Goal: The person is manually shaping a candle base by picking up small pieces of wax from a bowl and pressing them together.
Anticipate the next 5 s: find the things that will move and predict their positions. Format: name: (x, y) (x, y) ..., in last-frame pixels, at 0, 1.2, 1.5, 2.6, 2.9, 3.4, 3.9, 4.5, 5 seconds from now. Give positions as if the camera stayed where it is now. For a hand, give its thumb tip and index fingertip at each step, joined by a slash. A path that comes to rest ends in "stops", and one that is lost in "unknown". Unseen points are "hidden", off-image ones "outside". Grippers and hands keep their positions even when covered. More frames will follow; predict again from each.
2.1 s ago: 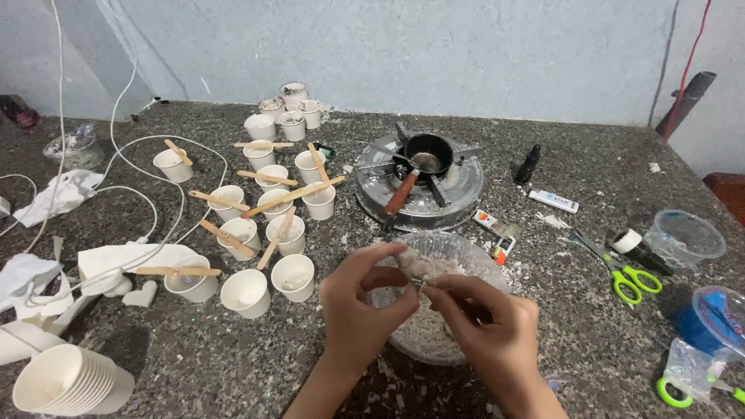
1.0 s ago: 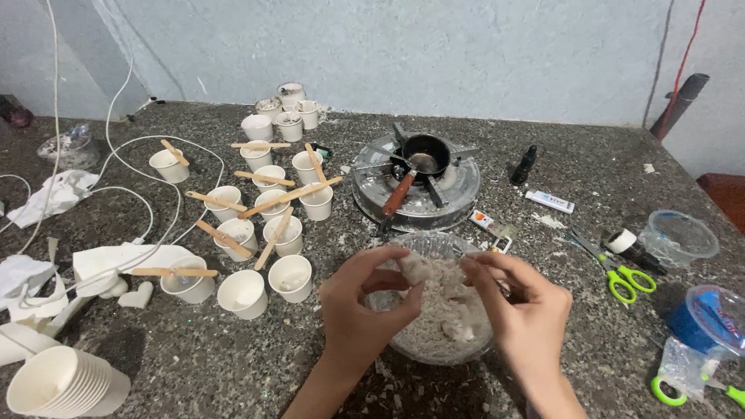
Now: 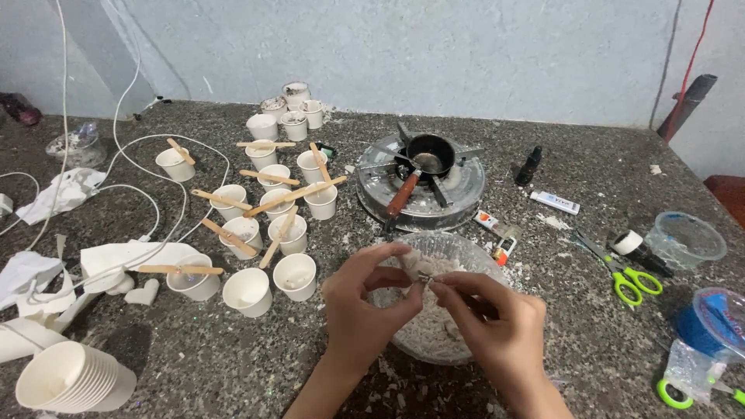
small metal blade: (424, 278) (431, 272) (443, 269) (427, 276) (460, 263) (422, 281) (431, 271) (421, 284) (423, 280)
right hand: (437, 292)/(441, 281) (443, 288)/(449, 275) (455, 286)/(455, 276) (440, 289)/(444, 281) (470, 274)/(468, 263) (430, 296)/(435, 285) (443, 287)/(448, 277) (430, 297)/(433, 285) (436, 293)/(438, 284)

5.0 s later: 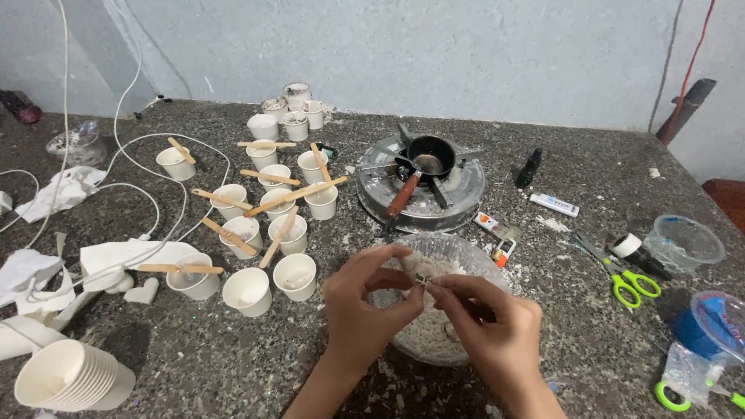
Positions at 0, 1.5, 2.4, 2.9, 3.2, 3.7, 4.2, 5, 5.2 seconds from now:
small metal blade: (423, 280) (429, 276) (432, 273) (424, 280) (419, 286) (423, 280) (442, 271) (422, 284) (424, 282)
right hand: (436, 293)/(438, 284) (441, 291)/(446, 280) (444, 288)/(451, 276) (436, 300)/(440, 286) (430, 299)/(433, 287) (434, 296)/(438, 286) (454, 287)/(452, 276) (436, 296)/(438, 287) (438, 295)/(441, 285)

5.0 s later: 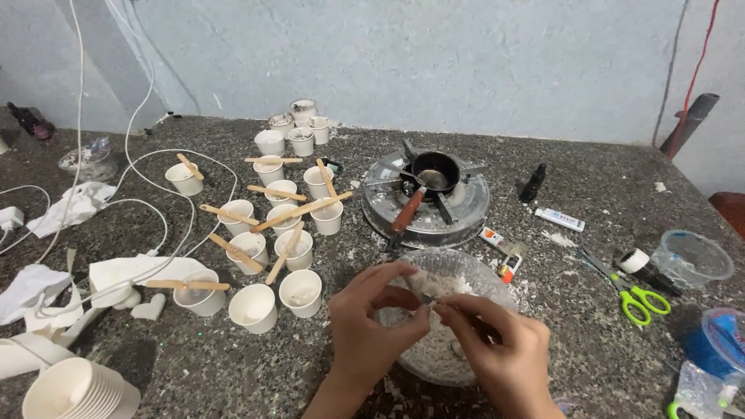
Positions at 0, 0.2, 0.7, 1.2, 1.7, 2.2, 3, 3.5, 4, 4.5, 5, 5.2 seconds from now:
small metal blade: (428, 300) (430, 298) (433, 294) (437, 294) (428, 303) (427, 304) (423, 302) (421, 304) (448, 282) (437, 292) (430, 294) (446, 281)
left hand: (423, 305)/(418, 272) (427, 304)/(419, 270) (425, 301)/(417, 268) (426, 294)/(416, 264) (426, 302)/(417, 265) (425, 307)/(415, 266) (425, 307)/(412, 272) (430, 305)/(412, 281) stops
right hand: (442, 312)/(444, 303) (445, 312)/(447, 302) (445, 307)/(449, 300) (448, 314)/(451, 300) (439, 317)/(441, 305) (438, 318)/(445, 306) (436, 316)/(441, 310) (433, 318)/(437, 310) (458, 301)/(459, 289) (452, 307)/(451, 300) (443, 309)/(446, 301) (461, 301)/(459, 291)

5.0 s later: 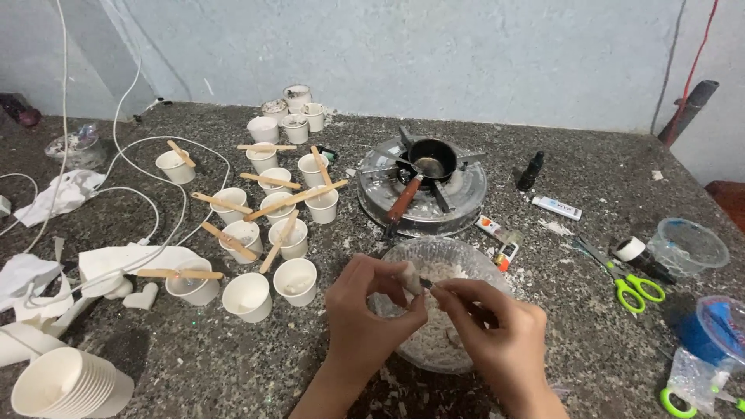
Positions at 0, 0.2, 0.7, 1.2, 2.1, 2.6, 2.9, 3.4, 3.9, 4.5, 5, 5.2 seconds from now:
small metal blade: (426, 283) (442, 270) (418, 291) (461, 260) (415, 297) (435, 273) (416, 296) (420, 287) (419, 295) (419, 292) (419, 290) (423, 284)
right hand: (439, 298)/(442, 290) (457, 290)/(455, 280) (429, 305)/(433, 293) (478, 277)/(475, 263) (427, 310)/(428, 301) (449, 288)/(452, 281) (430, 309)/(429, 298) (438, 304)/(435, 292) (431, 308)/(432, 296) (486, 275)/(473, 266) (434, 304)/(435, 293) (440, 295)/(441, 293)

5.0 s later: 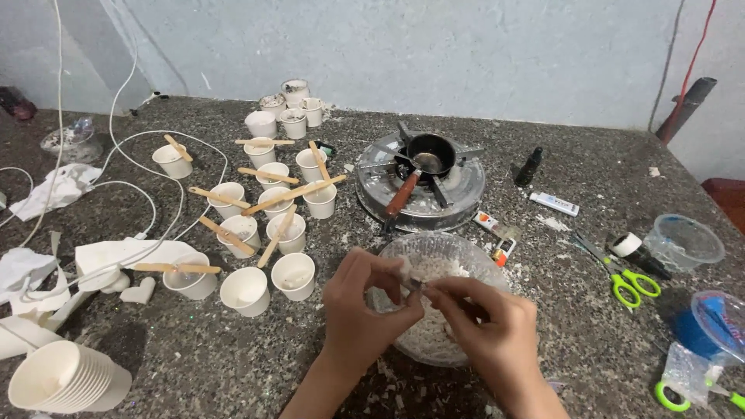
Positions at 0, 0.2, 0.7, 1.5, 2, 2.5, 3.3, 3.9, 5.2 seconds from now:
small white wax piece: (407, 274) (407, 274) (407, 274) (406, 275) (409, 276) (407, 275) (409, 275) (409, 275) (430, 277)
small metal blade: (416, 284) (420, 278) (417, 290) (414, 295) (422, 281) (419, 286) (414, 295) (431, 267) (449, 267)
left hand: (418, 287)/(402, 269) (415, 286)/(403, 270) (417, 288)/(401, 271) (413, 291)/(399, 271) (413, 286)/(406, 272) (417, 289)/(401, 272) (423, 292)/(403, 273) (417, 290)/(404, 274) (431, 301)/(427, 259)
right hand: (430, 298)/(432, 287) (436, 289)/(438, 287) (430, 303)/(429, 291) (429, 305)/(429, 292) (435, 296)/(437, 285) (432, 302)/(433, 288) (426, 307)/(426, 290) (446, 284)/(444, 274) (468, 278)/(458, 278)

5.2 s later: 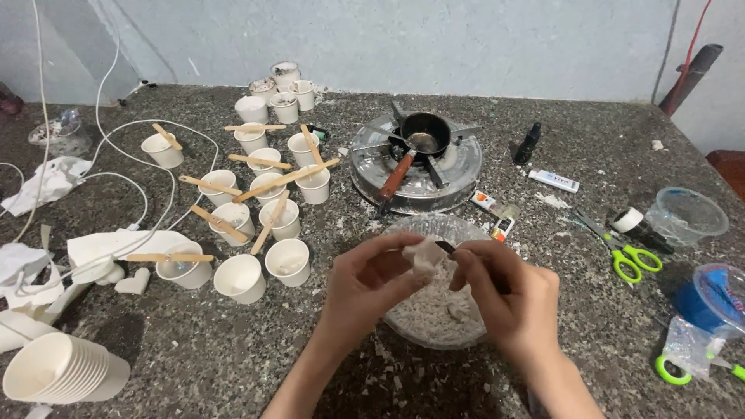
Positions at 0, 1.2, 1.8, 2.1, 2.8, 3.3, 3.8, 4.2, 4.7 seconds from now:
small metal blade: (445, 247) (431, 256) (427, 258) (444, 245) (425, 259) (431, 252) (440, 247) (426, 261) (429, 258)
right hand: (463, 257)/(454, 257) (445, 269)/(434, 277) (439, 270)/(429, 261) (459, 257)/(447, 255) (438, 276)/(427, 284) (442, 269)/(432, 284) (455, 262)/(443, 256) (436, 274)/(426, 277) (438, 274)/(434, 289)

